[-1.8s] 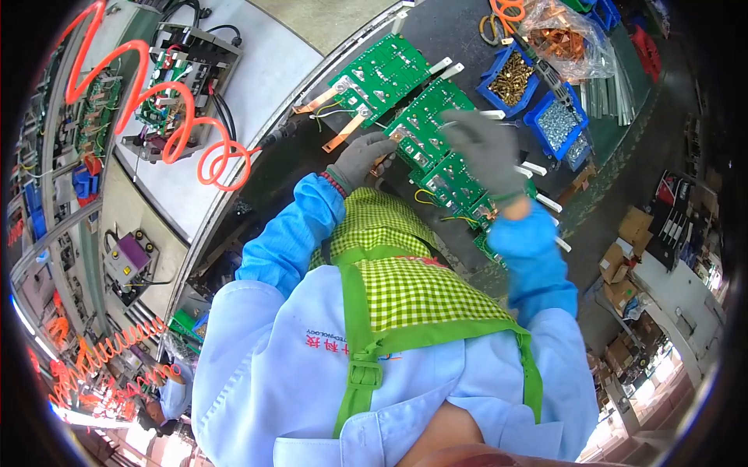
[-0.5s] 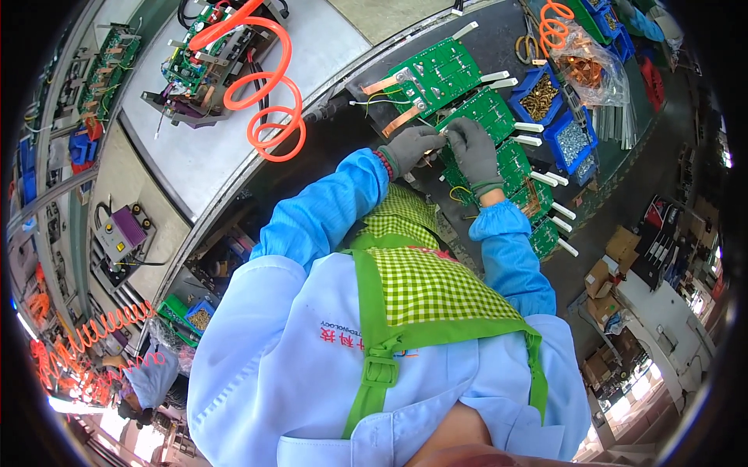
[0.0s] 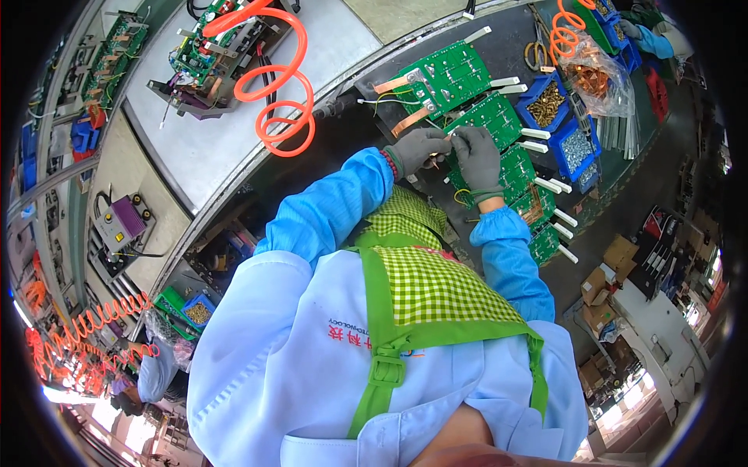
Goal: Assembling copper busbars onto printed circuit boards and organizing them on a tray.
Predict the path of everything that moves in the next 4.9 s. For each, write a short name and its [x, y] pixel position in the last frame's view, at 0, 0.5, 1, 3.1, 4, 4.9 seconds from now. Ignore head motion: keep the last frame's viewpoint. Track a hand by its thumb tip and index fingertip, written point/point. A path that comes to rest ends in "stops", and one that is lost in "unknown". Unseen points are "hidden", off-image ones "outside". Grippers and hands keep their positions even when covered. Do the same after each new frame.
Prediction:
copper busbar: [432, 160] [434, 160] [434, 160] [436, 142] stops
copper busbar: hidden hidden hidden [503, 240] [463, 172] [441, 168]
left hand: [448, 148]/[449, 154] [450, 149]/[454, 153] [451, 148]/[453, 152] [441, 141]/[448, 142] [452, 169]/[456, 162] [457, 159]/[452, 164]
right hand: [456, 138]/[461, 132] [454, 135]/[461, 131] [454, 138]/[464, 134] [516, 226]/[519, 221] [463, 181]/[459, 180] [567, 188]/[557, 174]

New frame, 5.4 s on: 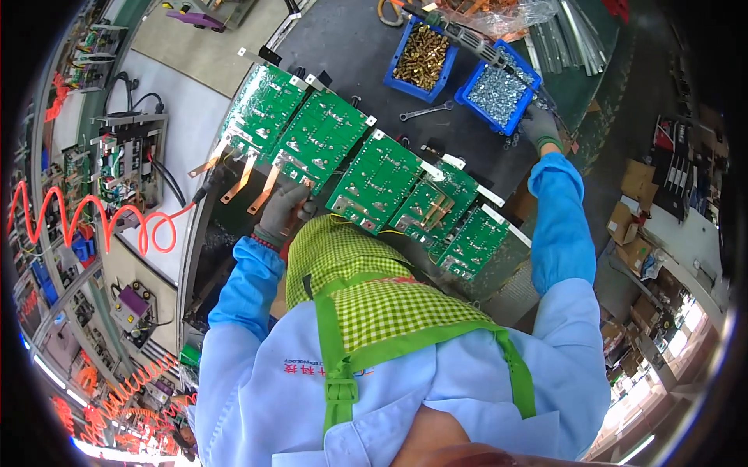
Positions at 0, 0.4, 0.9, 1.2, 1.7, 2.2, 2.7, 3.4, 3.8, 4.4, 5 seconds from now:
left hand: [307, 186]/[310, 192] [303, 188]/[308, 190] [301, 188]/[308, 189] [300, 187]/[307, 190] [305, 186]/[312, 189] [306, 185]/[311, 188] [314, 184]/[318, 189] [327, 181]/[331, 185] [331, 190]/[338, 183] [333, 187]/[342, 182] [335, 180]/[339, 183]
right hand: [526, 119]/[528, 111] [539, 120]/[541, 116] [530, 114]/[533, 108] [531, 116]/[536, 112] [535, 115]/[536, 111] [498, 98]/[499, 89] [527, 88]/[534, 83] [325, 173]/[331, 163] [328, 172]/[330, 163] [329, 176]/[330, 167] [327, 175]/[335, 167]

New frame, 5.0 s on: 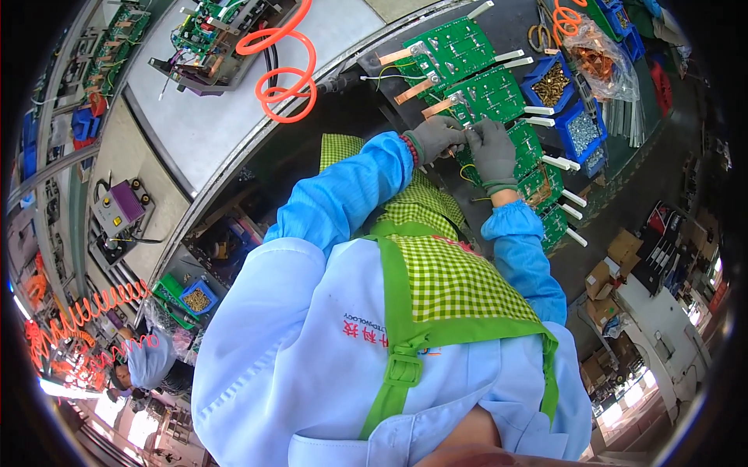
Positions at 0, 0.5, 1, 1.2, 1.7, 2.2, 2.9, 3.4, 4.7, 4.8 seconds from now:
left hand: [467, 141]/[465, 145] [464, 143]/[465, 145] [468, 140]/[469, 143] [466, 139]/[467, 141] [461, 140]/[464, 138] [425, 157]/[432, 151] [438, 146]/[447, 151] [448, 160]/[456, 156] [472, 159]/[478, 158] [470, 157]/[476, 156]
right hand: [470, 132]/[476, 130] [472, 132]/[476, 124] [470, 130]/[482, 129] [481, 138]/[481, 123] [484, 148]/[482, 136] [543, 195]/[549, 191] [538, 192]/[543, 185] [536, 198]/[540, 194] [473, 213]/[475, 204] [472, 211]/[475, 203]

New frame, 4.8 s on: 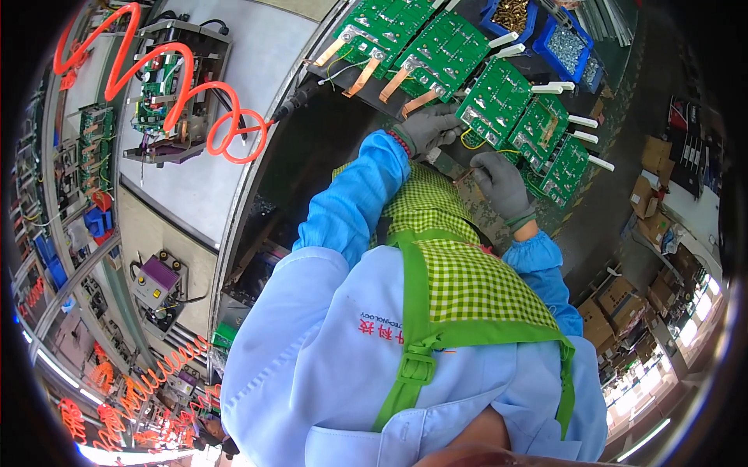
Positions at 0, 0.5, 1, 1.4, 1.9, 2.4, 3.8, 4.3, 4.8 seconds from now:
copper busbar: [464, 174] [464, 135] [462, 136] [458, 136] [447, 145] [447, 144] [454, 146] stops
left hand: [457, 118]/[463, 114] [456, 130]/[463, 123] [468, 130]/[467, 129] [456, 128]/[455, 136] [442, 134]/[444, 139] [441, 133]/[440, 136] [462, 129]/[461, 129] stops
right hand: [476, 174]/[476, 165] [465, 148]/[460, 152] [465, 157]/[461, 160] [611, 88]/[608, 83] [579, 76]/[577, 70] [563, 56]/[560, 54] [468, 113]/[467, 104] [472, 121]/[471, 114] [469, 119]/[470, 112]

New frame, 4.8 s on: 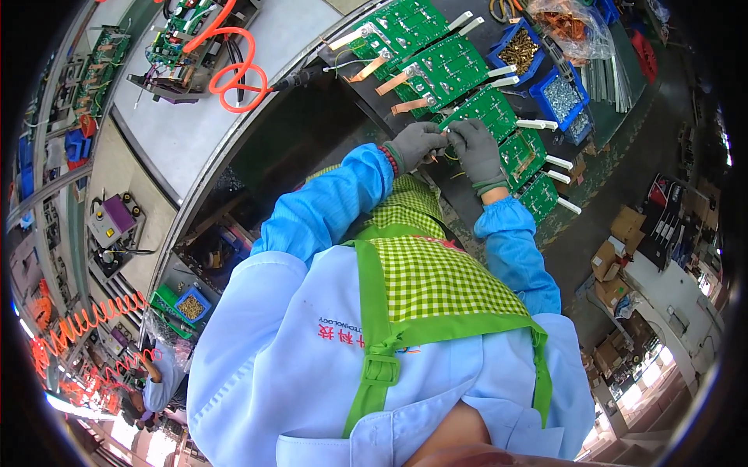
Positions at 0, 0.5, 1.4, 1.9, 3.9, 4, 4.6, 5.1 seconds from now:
copper busbar: hidden hidden hidden [521, 180] [452, 175] [451, 174] [432, 174] [428, 173]
left hand: [446, 144]/[444, 146] [447, 140]/[447, 142] [419, 139]/[424, 145] [450, 182]/[453, 183] [461, 187]/[470, 171] [460, 176]/[462, 169] [442, 159]/[444, 167] [434, 160]/[434, 163]
right hand: [452, 133]/[454, 128] [455, 137]/[460, 126] [524, 156]/[530, 147] [532, 163]/[536, 159] [460, 184]/[453, 186] [499, 193]/[492, 190] [572, 128]/[570, 121] [569, 115]/[569, 112]

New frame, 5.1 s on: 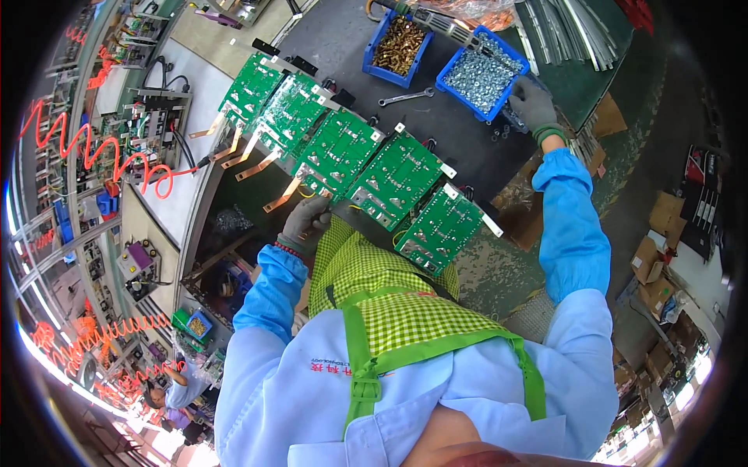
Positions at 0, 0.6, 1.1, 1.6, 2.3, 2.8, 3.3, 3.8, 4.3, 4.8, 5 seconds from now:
copper busbar: [317, 214] [321, 217] [331, 212] [329, 211] [336, 208] stops
left hand: [321, 199]/[325, 202] [329, 200]/[332, 204] [338, 198]/[339, 204] [336, 196]/[337, 203] [341, 196]/[344, 203] [339, 197]/[339, 207] [343, 195]/[345, 202] stops
right hand: [511, 97]/[512, 93] [484, 84]/[483, 81] [485, 89]/[487, 80] [489, 91]/[494, 86] [495, 87]/[501, 83] [338, 196]/[340, 187] [343, 193]/[346, 186] [343, 192]/[345, 185] [342, 189]/[346, 181] [343, 185]/[344, 174] [344, 192]/[344, 181]

